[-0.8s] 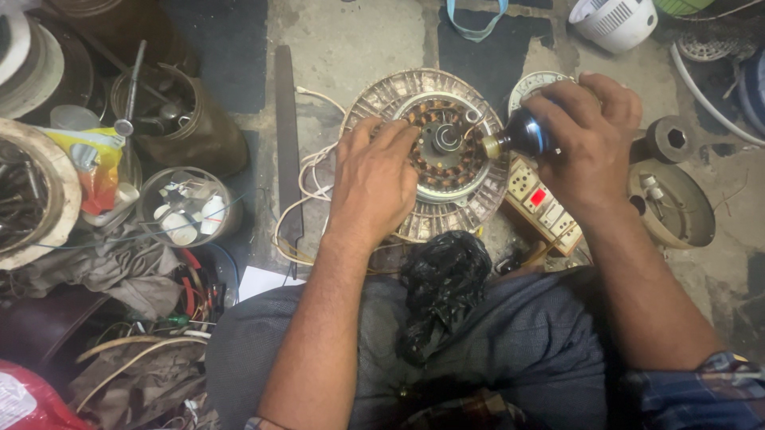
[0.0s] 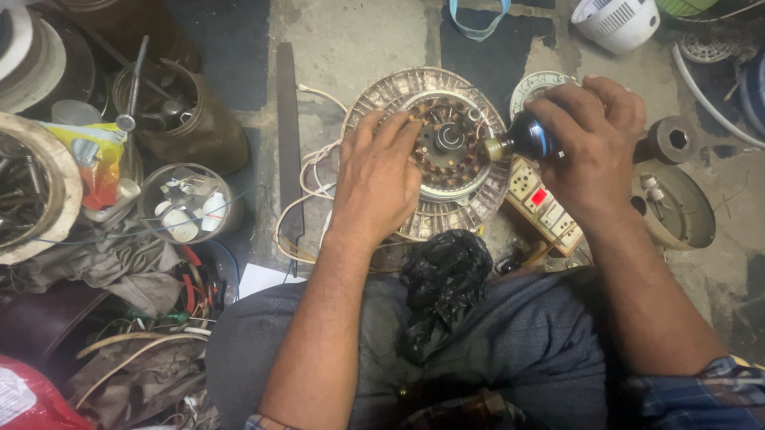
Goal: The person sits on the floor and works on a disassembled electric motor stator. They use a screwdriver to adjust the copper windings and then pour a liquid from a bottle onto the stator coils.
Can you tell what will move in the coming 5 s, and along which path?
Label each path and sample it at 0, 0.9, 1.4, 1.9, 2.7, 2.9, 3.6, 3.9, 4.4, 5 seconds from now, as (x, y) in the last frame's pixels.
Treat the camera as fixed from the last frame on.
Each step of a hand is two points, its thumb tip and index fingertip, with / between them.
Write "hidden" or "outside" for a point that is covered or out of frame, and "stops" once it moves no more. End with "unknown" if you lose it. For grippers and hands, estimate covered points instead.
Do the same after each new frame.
dark bottle with blue label: (535, 136) (536, 133) (532, 116) (532, 137) (539, 140) (528, 145) (525, 125) (523, 144) (525, 120) (513, 151)
right hand: (538, 142)/(533, 113) (543, 141)/(535, 112) (549, 125)/(529, 89) (527, 149)/(528, 112) (544, 158)/(540, 113) (538, 158)/(530, 121) (531, 141)/(526, 104) (536, 160)/(524, 119) (525, 139)/(527, 97) (530, 161)/(512, 127)

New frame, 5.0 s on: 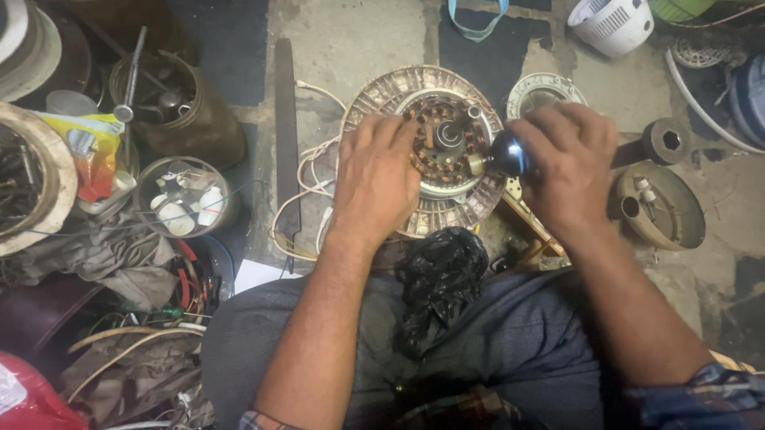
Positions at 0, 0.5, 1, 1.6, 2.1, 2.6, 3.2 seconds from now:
dark bottle with blue label: (514, 154) (532, 141) (519, 146) (526, 131) (517, 148) (529, 133) (522, 143)
left hand: (408, 166)/(413, 120) (408, 169)/(415, 123) (413, 169)/(418, 125) (419, 168)/(419, 126) (423, 166)/(424, 128) (429, 168)/(423, 134) (431, 169)/(426, 139)
right hand: (530, 164)/(514, 130) (533, 159)/(531, 116) (532, 164)/(517, 118) (533, 150)/(525, 104) (533, 162)/(518, 119) (537, 152)/(531, 108) (538, 163)/(523, 115)

